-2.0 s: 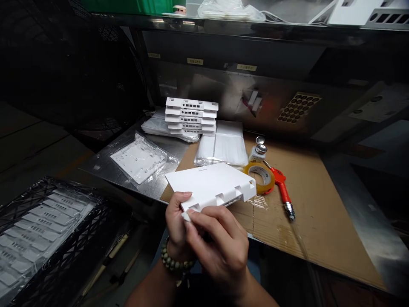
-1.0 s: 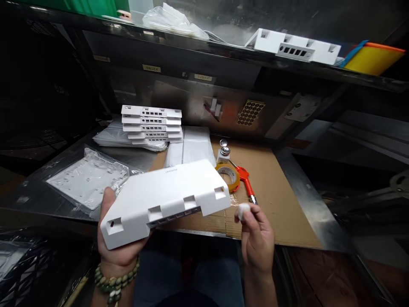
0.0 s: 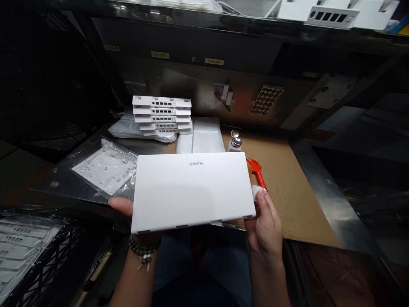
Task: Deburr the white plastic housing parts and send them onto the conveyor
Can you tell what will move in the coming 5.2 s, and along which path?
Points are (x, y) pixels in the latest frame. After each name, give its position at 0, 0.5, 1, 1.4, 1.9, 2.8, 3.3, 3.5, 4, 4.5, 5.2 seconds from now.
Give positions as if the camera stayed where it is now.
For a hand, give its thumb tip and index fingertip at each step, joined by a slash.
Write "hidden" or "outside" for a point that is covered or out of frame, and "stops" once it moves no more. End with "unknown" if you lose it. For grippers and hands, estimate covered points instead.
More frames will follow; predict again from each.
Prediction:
white plastic housing: (192, 190) (192, 192) (198, 196) (195, 196) (207, 195) (214, 187) (208, 168) (209, 170) (198, 165) (188, 169) (175, 182)
small white wiping pad: (258, 192) (256, 191) (258, 190) (276, 183) (265, 186) (268, 177) (204, 190) (179, 208) (188, 215) (170, 221) (237, 186)
left hand: (111, 190)/(157, 173) (106, 199)/(154, 175) (151, 209)/(166, 178) (167, 202)/(167, 194) (183, 205)/(184, 200) (177, 179)/(194, 176) (188, 178)/(192, 162) (191, 178)/(202, 164) (183, 169)/(194, 158) (173, 171)/(180, 159) (143, 186)/(155, 169)
right hand: (260, 189)/(250, 186) (257, 189)/(249, 186) (257, 188)/(250, 186) (278, 184)/(274, 183) (270, 183)/(260, 185) (272, 174)/(261, 180) (208, 199)/(207, 190) (185, 213)/(181, 205) (198, 218)/(192, 207) (179, 225)/(175, 216) (242, 189)/(240, 184)

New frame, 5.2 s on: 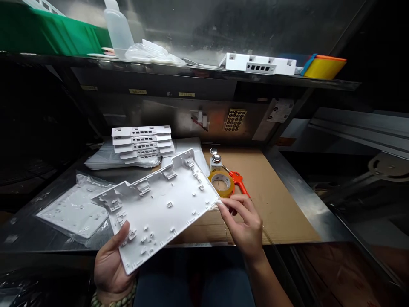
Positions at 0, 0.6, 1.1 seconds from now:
white plastic housing: (160, 209) (168, 230) (186, 221)
small white wiping pad: (218, 202) (217, 173) (210, 180)
left hand: (126, 220)/(138, 200) (131, 246)/(129, 220) (166, 230)/(153, 203)
right hand: (223, 204)/(220, 200) (221, 176)/(218, 172) (214, 185)/(212, 181)

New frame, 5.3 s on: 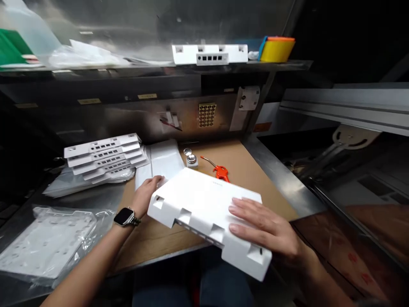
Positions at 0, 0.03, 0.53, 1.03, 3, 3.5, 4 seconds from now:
white plastic housing: (208, 215) (209, 211) (198, 218) (194, 230) (160, 209) (156, 221) (172, 211)
right hand: (252, 238)/(235, 228) (252, 235)/(233, 228) (231, 244)/(217, 245) (235, 248)/(214, 244) (183, 184)/(178, 185) (182, 188)/(177, 187) (197, 186)/(192, 186)

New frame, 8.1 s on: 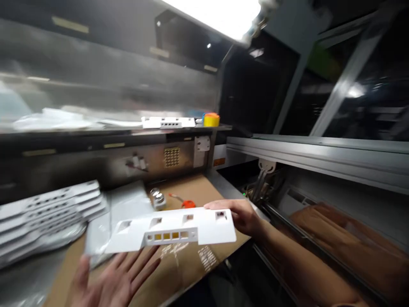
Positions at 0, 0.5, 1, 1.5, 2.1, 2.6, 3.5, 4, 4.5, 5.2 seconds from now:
white plastic housing: (171, 230) outside (124, 292) outside outside (69, 304) (88, 294) (97, 306) (104, 297) (120, 280)
small white wiping pad: hidden (157, 226) (157, 226) (157, 227) (162, 215) outside (169, 230) (172, 230) (177, 225) (173, 230)
left hand: (100, 251)/(129, 236) outside outside/(55, 301) outside/(63, 306) outside outside outside outside outside outside
right hand: (224, 216)/(210, 209) (161, 261)/(148, 252) (174, 261)/(165, 252) (167, 235)/(157, 230) (159, 219)/(163, 215) outside (165, 235)/(170, 227) (170, 230)/(170, 229) (177, 223)/(177, 228) (172, 229)/(174, 233)

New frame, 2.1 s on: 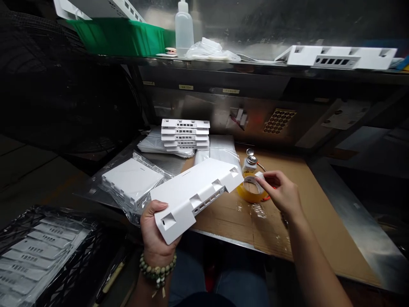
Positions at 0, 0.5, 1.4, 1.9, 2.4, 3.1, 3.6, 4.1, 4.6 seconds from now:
white plastic housing: (195, 194) (202, 196) (207, 197) (216, 211) (221, 209) (230, 207) (231, 199) (219, 192) (220, 194)
small white wiping pad: (259, 177) (214, 208) (293, 201) (278, 199) (290, 200) (280, 200) (285, 196) (307, 193) (248, 204)
left hand: (167, 203)/(173, 180) (185, 209)/(182, 187) (164, 197)/(177, 182) (159, 201)/(184, 191) (202, 215)/(205, 209) (211, 213)/(213, 210) (188, 183)/(207, 184) (197, 193)/(206, 188) (198, 198)/(205, 185)
right hand: (256, 179)/(258, 177) (215, 214)/(213, 210) (284, 202)/(292, 198) (279, 198)/(271, 196) (295, 198)/(282, 200) (283, 200)/(274, 202) (287, 193)/(276, 197) (301, 196)/(299, 189) (252, 207)/(253, 202)

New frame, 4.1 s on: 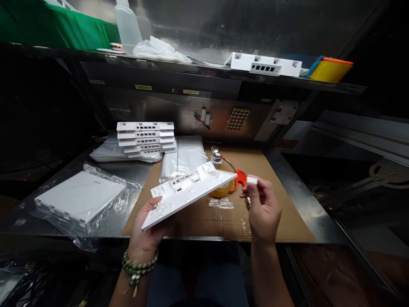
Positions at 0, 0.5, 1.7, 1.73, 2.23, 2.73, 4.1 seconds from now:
white plastic housing: (187, 193) (187, 195) (168, 188) (168, 188) (154, 197) hidden (182, 233)
small white wiping pad: (252, 181) (204, 200) (158, 241) (160, 240) (223, 188) (226, 184) (187, 191)
left hand: (162, 198)/(175, 191) (162, 203)/(172, 188) (155, 194)/(148, 177) (155, 194)/(148, 177) (130, 211)/(138, 183) unknown
right hand: (248, 184)/(247, 178) (209, 202)/(207, 197) (166, 241)/(158, 238) (166, 240)/(158, 238) (222, 193)/(220, 189) (228, 185)/(226, 183) (195, 193)/(189, 188)

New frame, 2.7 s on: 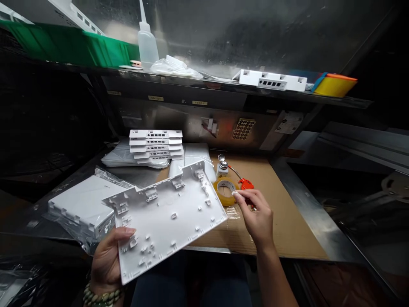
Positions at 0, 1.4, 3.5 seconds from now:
white plastic housing: hidden (192, 242) outside
small white wiping pad: (235, 194) (199, 200) hidden
orange air blow gun: (247, 185) (247, 185) (188, 305)
right hand: (237, 195)/(234, 193) (207, 202)/(202, 197) outside

